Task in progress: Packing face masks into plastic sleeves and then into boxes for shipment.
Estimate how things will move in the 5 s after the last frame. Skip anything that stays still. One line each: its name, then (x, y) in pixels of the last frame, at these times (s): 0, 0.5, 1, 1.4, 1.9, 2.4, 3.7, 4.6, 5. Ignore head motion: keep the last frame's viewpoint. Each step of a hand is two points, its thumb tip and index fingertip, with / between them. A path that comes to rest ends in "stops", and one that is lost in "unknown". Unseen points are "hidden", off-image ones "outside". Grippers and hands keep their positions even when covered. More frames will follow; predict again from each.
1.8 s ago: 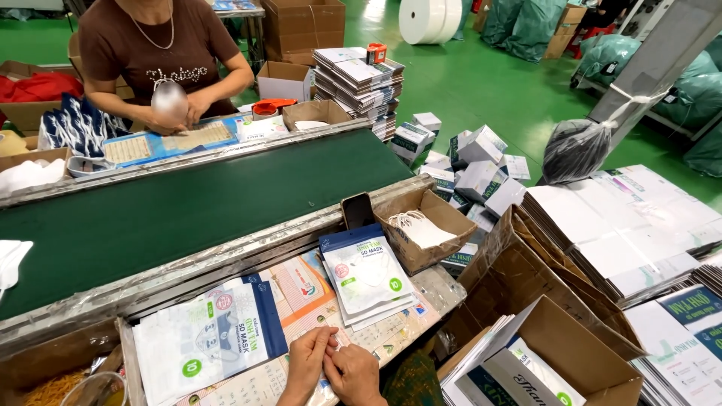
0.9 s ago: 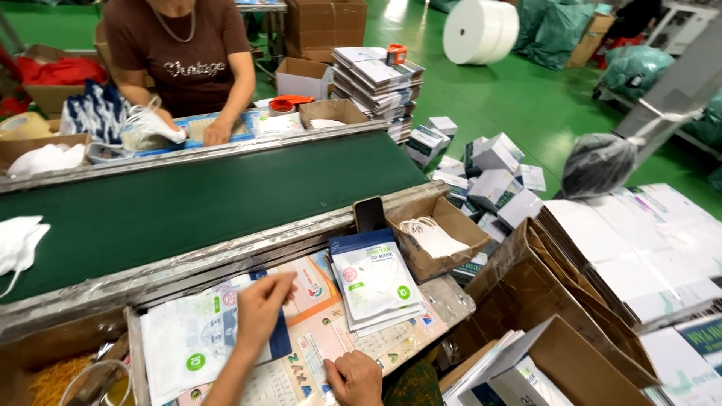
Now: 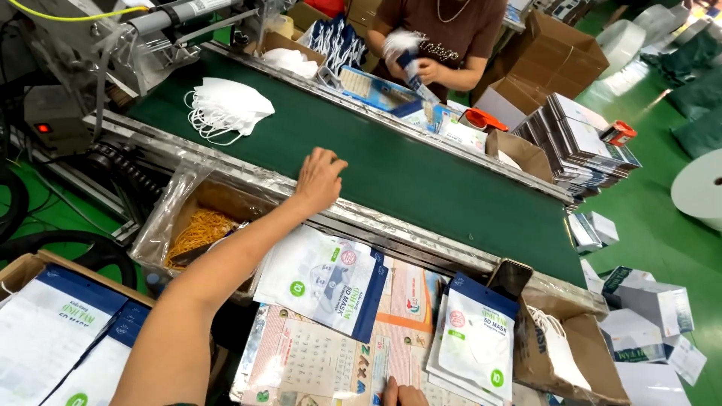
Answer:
stack of white face masks: (230, 108) (230, 108) (310, 136) (432, 342) outside (402, 398) (432, 389) (413, 397) hidden
white and blue mask pouch: (324, 282) (324, 282) (324, 282) (324, 282) (324, 282) (324, 282) (318, 282) outside outside
left hand: (337, 179)/(345, 165) (317, 170)/(326, 137) (314, 150)/(312, 148) (399, 322)/(410, 325) (378, 368)/(382, 339) (381, 401)/(392, 362) (381, 289)/(375, 280) (406, 373)/(416, 323) outside/(443, 374)

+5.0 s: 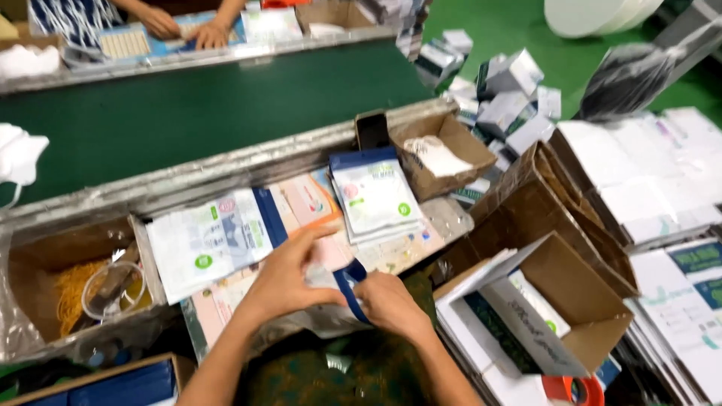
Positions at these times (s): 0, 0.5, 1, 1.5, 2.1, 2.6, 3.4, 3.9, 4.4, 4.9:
white and blue mask pouch: (336, 288) (328, 292) (343, 279) (364, 181) (371, 189) stops
left hand: (346, 298)/(333, 229) (337, 284)/(340, 271) (334, 243)/(337, 247) (324, 204)/(304, 183) (323, 230)/(319, 215) (320, 236)/(321, 217) stops
right hand: (354, 301)/(359, 301) (351, 288)/(345, 266) (371, 263)/(386, 235) (375, 196)/(384, 168) (319, 257)/(326, 269) stops

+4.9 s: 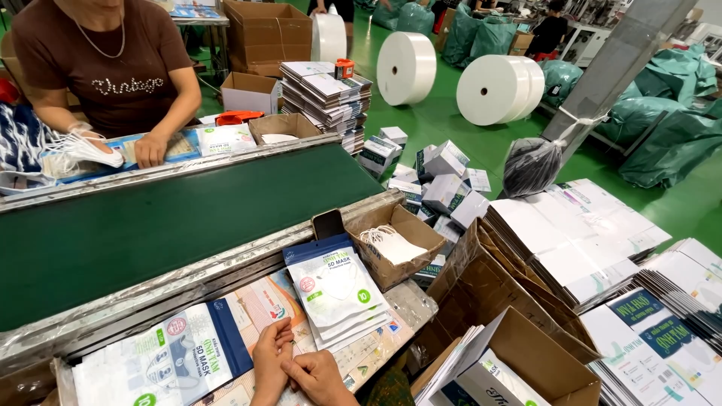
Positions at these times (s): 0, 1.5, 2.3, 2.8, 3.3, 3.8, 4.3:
stack of white face masks: outside outside outside outside (29, 281) outside (259, 393)
left hand: (288, 341)/(287, 319) (287, 341)/(287, 320) (264, 315)/(265, 300) (154, 251)/(90, 213) (163, 273)/(159, 264) (228, 378)/(247, 350) (263, 403)/(252, 376)
right hand: (285, 361)/(293, 382) (283, 362)/(293, 381) (291, 359)/(292, 383) (299, 362)/(301, 388) (299, 340)/(292, 333) (339, 335)/(342, 317) (301, 381)/(345, 322)

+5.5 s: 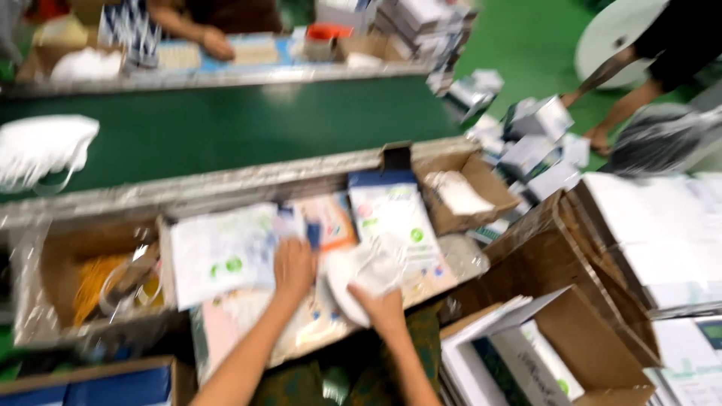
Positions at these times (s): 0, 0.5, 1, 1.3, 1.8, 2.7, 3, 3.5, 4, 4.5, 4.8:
white and blue mask pouch: (239, 250) (297, 272) (356, 293) (338, 307) (358, 309) (379, 215) (383, 254) (475, 309) (679, 344) (553, 355) (571, 353)
stack of filled mask pouches: (415, 259) (415, 259) (415, 259) (415, 259) (415, 259) (381, 263) (383, 235) (464, 301) (688, 332) (548, 357) (567, 354)
left hand: (313, 255)/(305, 249) (322, 269)/(322, 262) (362, 300)/(365, 270) (364, 320)/(364, 287) (375, 305)/(378, 297) (377, 218)/(358, 209) (368, 280)/(335, 196) (432, 311)/(419, 222) (518, 337)/(504, 265) (514, 373)/(513, 309) (519, 295)/(526, 275)
right hand: (351, 290)/(364, 269) (340, 280)/(350, 264) (366, 311)/(371, 307) (361, 307)/(361, 292) (390, 307)/(388, 296) (392, 219)/(418, 209) (391, 272)/(411, 227) (463, 296)/(469, 264) (661, 358)/outside (543, 361)/(544, 345) (683, 386)/(694, 394)

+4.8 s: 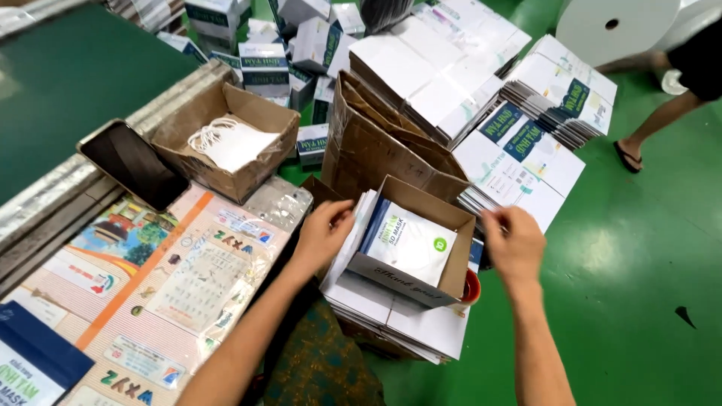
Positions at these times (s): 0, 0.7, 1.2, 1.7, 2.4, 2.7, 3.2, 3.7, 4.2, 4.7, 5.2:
printed thank-you box: (411, 246) (399, 243) (398, 252) (401, 267) (395, 273) (395, 271) (399, 275) (401, 271) (397, 263) (376, 240) (313, 96)
orange tape dispenser: (470, 289) (470, 289) (456, 271) (491, 260) (433, 262) (437, 267) (427, 270) (430, 269) outside (440, 370) (470, 334)
left hand: (348, 220)/(345, 197) (393, 251)/(355, 207) (387, 231)/(359, 209) (399, 232)/(396, 213) (410, 206)/(405, 217) (390, 201)/(383, 190) (384, 223)/(358, 213) (379, 231)/(379, 221) (375, 232)/(373, 223) (396, 275)/(405, 238) (330, 161)/(335, 121)
right hand: (485, 213)/(493, 213) (426, 210)/(439, 186) (438, 283)/(454, 271) (512, 284)/(508, 270) (455, 276)/(447, 266) (463, 285)/(455, 275) (453, 278)/(445, 272) (454, 272)/(445, 267) outside (448, 379)/(453, 362) (482, 357)/(486, 341)

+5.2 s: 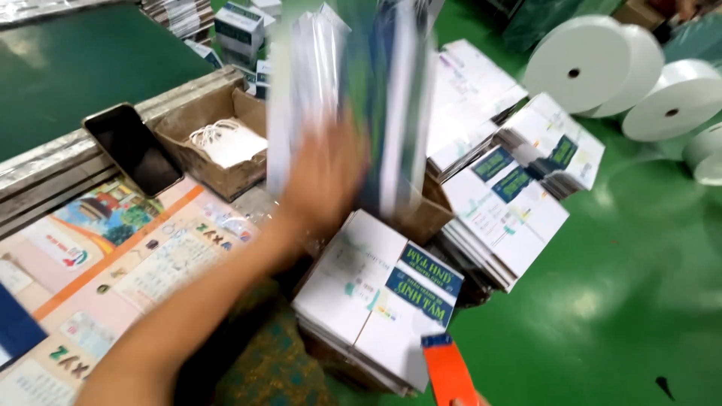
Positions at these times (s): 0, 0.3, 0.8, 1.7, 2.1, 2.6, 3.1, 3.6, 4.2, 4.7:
orange tape dispenser: (448, 370) (436, 373) (497, 396) (450, 311) (450, 311) (450, 311) (450, 311) (450, 311) (486, 284) (406, 242)
white printed folding box: (378, 295) (378, 295) (384, 291) (401, 261) (400, 255) (400, 266) (392, 262) (388, 265) (385, 265) (379, 282)
left hand: (349, 173)/(361, 138) (405, 164)/(432, 119) (344, 329)/(373, 302) (405, 261)/(391, 257) (391, 237)/(388, 232) (396, 262)/(385, 243) (381, 265)/(353, 194) (379, 233)/(362, 200) (374, 228)/(355, 198) (363, 224)/(362, 214)
right hand: (456, 398)/(462, 382) (445, 400)/(454, 381) outside (461, 236)/(470, 227) (458, 221)/(481, 213) (392, 280)/(424, 240) (457, 229)/(458, 217) (444, 294)/(450, 276) (493, 309)/(496, 304) (436, 250)/(425, 243)

